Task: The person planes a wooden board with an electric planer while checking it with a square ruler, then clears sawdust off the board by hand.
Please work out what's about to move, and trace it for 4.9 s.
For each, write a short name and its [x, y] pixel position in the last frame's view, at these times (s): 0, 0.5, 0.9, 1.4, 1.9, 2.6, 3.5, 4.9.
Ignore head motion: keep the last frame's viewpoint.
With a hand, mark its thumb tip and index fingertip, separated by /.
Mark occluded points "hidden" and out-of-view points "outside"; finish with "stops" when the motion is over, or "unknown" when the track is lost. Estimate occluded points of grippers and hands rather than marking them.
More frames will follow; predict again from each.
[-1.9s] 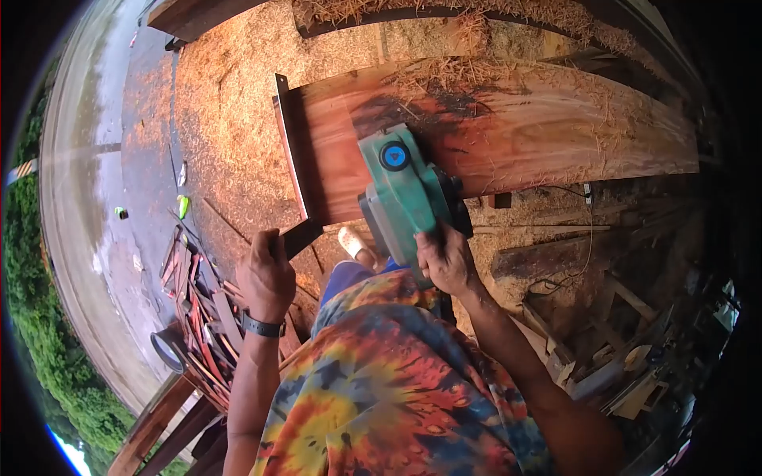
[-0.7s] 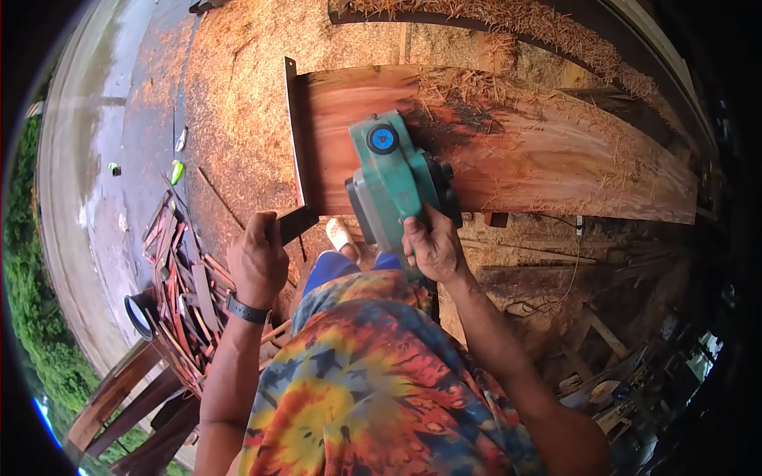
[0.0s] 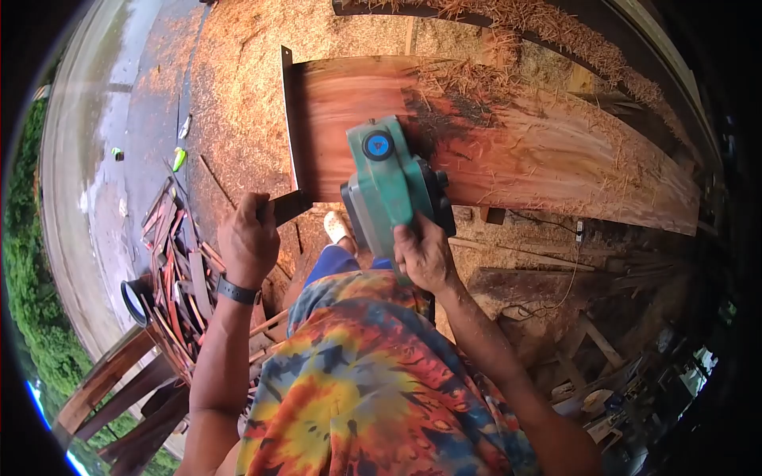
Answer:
green electric planer: [395, 193] [357, 113] [380, 130] [526, 227] [519, 224] [409, 86] [417, 95] [514, 198]
metal square ruler: [293, 143] [292, 138] [306, 142] [390, 154] [392, 152] [361, 148] [342, 146] [343, 140]
left hand: [269, 201]/[266, 201] [276, 205]/[272, 198] [285, 205]/[284, 203] [359, 212]/[355, 207] [357, 210]/[351, 209] [347, 216]/[342, 208] [325, 204]/[321, 202] [323, 208]/[314, 206]
right hand: [394, 228]/[396, 233] [347, 100]/[354, 122] [381, 137]/[392, 129] [542, 245]/[527, 244] [518, 267]/[514, 246] [376, 65]/[399, 80] [392, 77]/[408, 74] [517, 233]/[519, 217]

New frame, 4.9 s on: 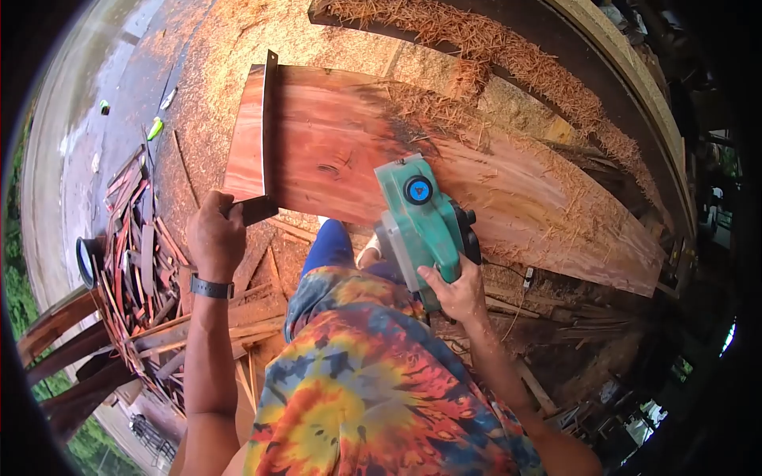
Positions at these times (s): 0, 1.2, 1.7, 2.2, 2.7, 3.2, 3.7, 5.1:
green electric planer: [426, 228] [430, 179] [429, 182] [377, 146] [429, 181] [469, 225] [460, 153] [435, 250]
right hand: [420, 264]/[430, 249] [430, 203]/[440, 197] [428, 212]/[437, 208] [366, 165]/[374, 149] [427, 209]/[434, 195] [476, 260]/[483, 255] [460, 158]/[472, 159] [437, 294]/[441, 277]

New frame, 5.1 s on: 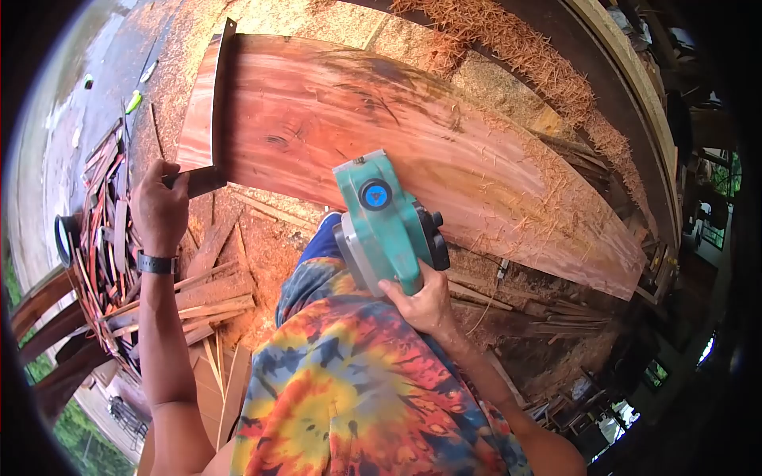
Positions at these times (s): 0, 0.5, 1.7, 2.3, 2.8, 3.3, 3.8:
green electric planer: [387, 232] [371, 61] [534, 134] [534, 134] [534, 134] [534, 134] [541, 121]
metal square ruler: [221, 117] [217, 114] [309, 133] [370, 149] [580, 295] [546, 273] [538, 285]
left hand: [181, 174]/[175, 169] [180, 175]/[173, 166] [254, 182]/[246, 170] [307, 206]/[301, 193] [531, 327]/[533, 318] [524, 244]/[532, 219] [540, 177]/[548, 165]
right hand: [383, 282]/[391, 263] [361, 57]/[374, 49] [513, 215]/[537, 207] [447, 304]/[444, 308] [521, 315]/[551, 308] [513, 314]/[517, 313] [515, 316]/[520, 314]

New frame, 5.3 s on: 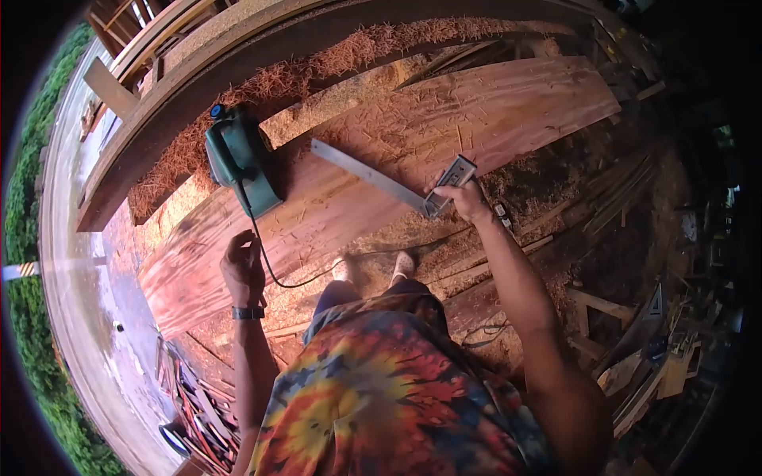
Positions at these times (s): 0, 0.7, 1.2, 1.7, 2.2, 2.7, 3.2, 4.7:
green electric planer: [242, 157] [242, 157] [242, 157] [242, 157] [252, 163] [485, 186] [568, 240] [552, 237]
metal square ruler: [387, 184] [341, 212] [242, 296] [176, 310] [203, 244] [216, 234] [217, 234] [262, 205]
left hand: [255, 239]/[251, 233] [363, 238]/[365, 258] [252, 298]/[270, 295] [193, 309]/[196, 308] [222, 280]/[196, 260] [228, 267]/[208, 245] [236, 270]/[212, 243] [283, 239]/[258, 219]
right hand: [437, 190]/[439, 179] [395, 241]/[395, 233] [293, 344]/[287, 343] [195, 239]/[175, 213] [226, 154]/[235, 147] [504, 194]/[497, 179] [588, 234]/[582, 226] [569, 225]/[563, 220]

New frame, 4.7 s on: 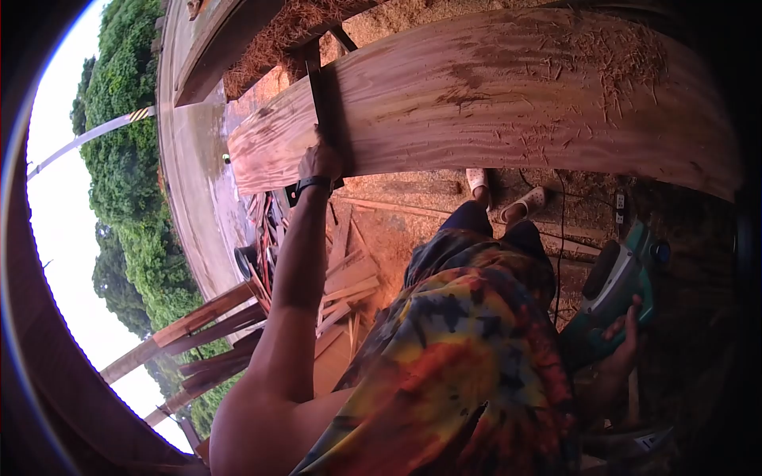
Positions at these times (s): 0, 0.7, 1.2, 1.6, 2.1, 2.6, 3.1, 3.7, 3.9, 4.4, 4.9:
green electric planer: [613, 297] [617, 356] [645, 386] [666, 397] [714, 362] hidden hidden hidden hidden hidden hidden
metal square ruler: [318, 113] [360, 89] [360, 94] [447, 57] [569, 60] hidden hidden hidden hidden hidden hidden
left hand: [331, 149]/[314, 124] [361, 138]/[343, 106] [372, 136]/[349, 107] [458, 90]/[429, 70] [585, 78]/[559, 77] unknown
right hand: [632, 309]/[634, 294] [637, 374]/[635, 368] [661, 406]/[659, 400] [679, 413]/[676, 408] unknown

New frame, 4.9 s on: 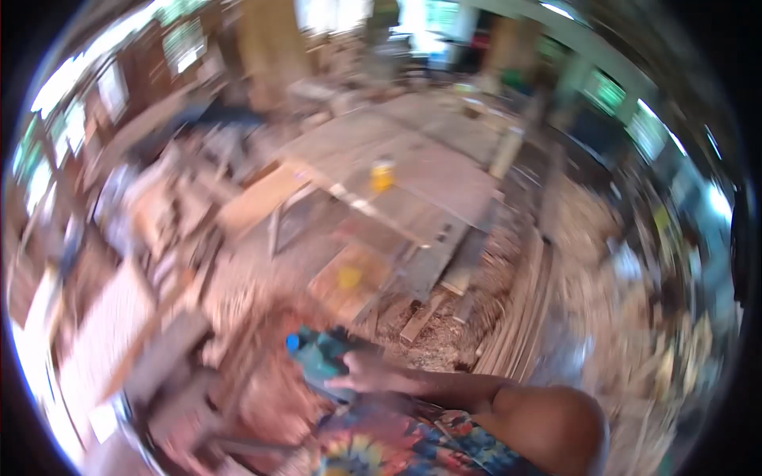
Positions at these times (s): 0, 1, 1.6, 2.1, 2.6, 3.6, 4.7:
green electric planer: [327, 361] [301, 423] [299, 392] [299, 414] outside outside outside
metal square ruler: hidden [117, 416] [122, 414] [142, 427] stops
left hand: [135, 397]/[126, 400] [146, 441]/[139, 450] [148, 432]/[147, 437] outside [378, 443]/[375, 447] outside outside
right hand: [328, 384]/[332, 369] [306, 422]/[301, 415] [297, 396]/[296, 387] [298, 418]/[303, 412] outside outside unknown

